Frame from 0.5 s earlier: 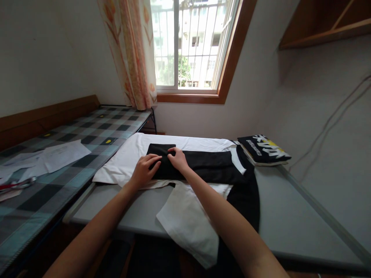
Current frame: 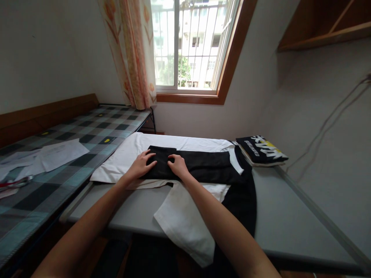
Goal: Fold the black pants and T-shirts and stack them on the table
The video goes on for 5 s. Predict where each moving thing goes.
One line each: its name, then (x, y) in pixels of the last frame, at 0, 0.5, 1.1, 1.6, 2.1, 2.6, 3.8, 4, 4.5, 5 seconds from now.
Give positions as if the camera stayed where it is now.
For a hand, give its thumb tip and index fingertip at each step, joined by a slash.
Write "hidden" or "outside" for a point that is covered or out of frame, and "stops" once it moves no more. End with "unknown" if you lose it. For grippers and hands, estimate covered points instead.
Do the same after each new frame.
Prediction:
left hand: (156, 161)/(155, 154) (155, 150)/(153, 145) (156, 151)/(153, 147) (154, 151)/(154, 145) (168, 163)/(167, 152) (166, 163)/(165, 154) (150, 155)/(146, 150) (149, 154)/(146, 149) (165, 163)/(165, 153) (175, 166)/(177, 159)
right hand: (169, 162)/(167, 157) (170, 160)/(168, 155) (170, 163)/(170, 159) (170, 162)/(172, 160) (171, 162)/(174, 162) (171, 162)/(173, 162) (166, 162)/(169, 162) (167, 163)/(169, 162) (166, 162)/(169, 161) (216, 152)/(220, 151)

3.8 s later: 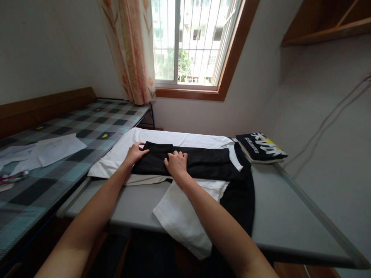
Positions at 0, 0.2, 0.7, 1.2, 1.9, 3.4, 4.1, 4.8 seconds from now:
black garment with white band: (188, 162) (189, 162) (188, 162) (188, 162) (186, 161) (173, 160) (172, 157) (171, 156)
left hand: (149, 151)/(145, 145) (149, 150)/(145, 145) (165, 159)/(164, 149) (175, 162)/(177, 155) (177, 165)/(179, 159) (174, 158)/(177, 161) (181, 167)/(184, 160) (181, 177)/(186, 171)
right hand: (166, 158)/(168, 158) (166, 159)/(169, 158) (166, 158)/(168, 158) (216, 148)/(220, 147) (223, 156)/(227, 156) (173, 157)/(176, 152) (189, 146)/(188, 147) (182, 147)/(182, 147)

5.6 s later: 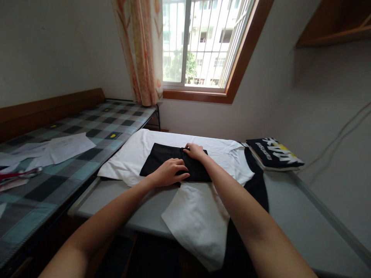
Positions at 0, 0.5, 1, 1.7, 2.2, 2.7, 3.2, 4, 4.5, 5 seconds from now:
black garment with white band: (177, 158) (181, 160) (184, 162) (181, 165) (181, 165) (181, 165) (181, 165) (179, 164) (178, 164) (205, 161)
left hand: (190, 176)/(189, 174) (186, 178)/(190, 173) (183, 176)/(182, 177) (181, 172)/(185, 163) (182, 171)/(183, 161) (182, 172)/(185, 159) (171, 154)/(172, 150) (156, 150)/(152, 156) (155, 152)/(151, 153) (176, 157)/(173, 150)
right hand: (184, 150)/(185, 149) (198, 168)/(196, 156) (212, 177)/(206, 166) (188, 162)/(188, 153) (183, 166)/(184, 155) (182, 166)/(183, 155) (185, 164)/(185, 155) (205, 158)/(207, 163) (201, 160)/(201, 160) (225, 154)/(226, 155)

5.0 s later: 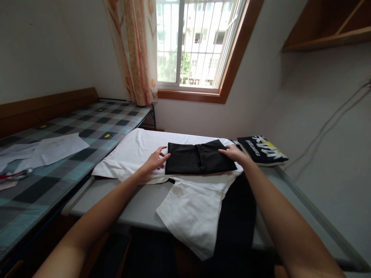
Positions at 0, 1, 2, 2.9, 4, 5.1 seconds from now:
black garment with white band: (198, 158) (192, 158) (183, 158) (181, 158) (185, 157) (185, 149)
left hand: (171, 155)/(168, 148) (177, 168)/(180, 162) (178, 162)/(170, 164) (176, 162)/(178, 151) (180, 150)/(175, 136) (174, 149)/(173, 145)
right hand: (217, 151)/(219, 152) (196, 142)/(198, 134) (186, 152)/(188, 144) (180, 158)/(183, 149) (205, 148)/(202, 150) (194, 159)/(198, 147)

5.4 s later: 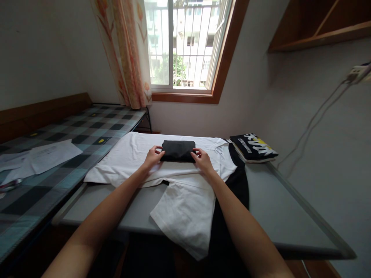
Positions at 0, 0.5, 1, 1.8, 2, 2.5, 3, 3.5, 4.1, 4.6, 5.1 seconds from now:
left hand: (165, 152)/(163, 149) (165, 154)/(168, 151) (172, 161)/(170, 151) (177, 162)/(179, 157) (178, 161)/(179, 157) (175, 158)/(179, 155) (176, 159)/(179, 156) (180, 160)/(183, 156) (176, 157)/(180, 154) (177, 161)/(180, 158) (185, 167)/(186, 161)
right hand: (191, 154)/(191, 150) (194, 155)/(192, 152) (182, 161)/(186, 152) (185, 163)/(181, 157) (186, 163)/(181, 157) (193, 152)/(193, 149) (193, 156)/(195, 156) (192, 155)/(195, 159) (195, 150)/(196, 148) (195, 153)/(198, 146) (194, 156)/(195, 154)

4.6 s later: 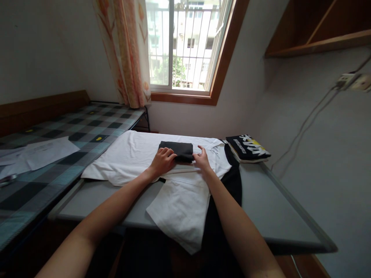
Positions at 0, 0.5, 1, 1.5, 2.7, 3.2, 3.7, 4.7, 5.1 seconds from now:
black garment with white band: (176, 152) (175, 152) (176, 153) (177, 154) (250, 121) (248, 142) stops
left hand: (174, 159)/(177, 157) (182, 166)/(183, 159) (180, 161)/(183, 156) (182, 167)/(185, 162) (178, 163)/(185, 160) (179, 165)/(183, 164) (180, 165)/(182, 167) (179, 165)/(181, 162) (172, 161)/(171, 153)
right hand: (192, 152)/(195, 146) (191, 155)/(192, 153) (196, 145)/(191, 159) (187, 157)/(187, 156) (262, 124)/(263, 117) (247, 147)/(260, 145) (250, 150)/(267, 144) (204, 156)/(207, 152) (211, 160)/(212, 157)

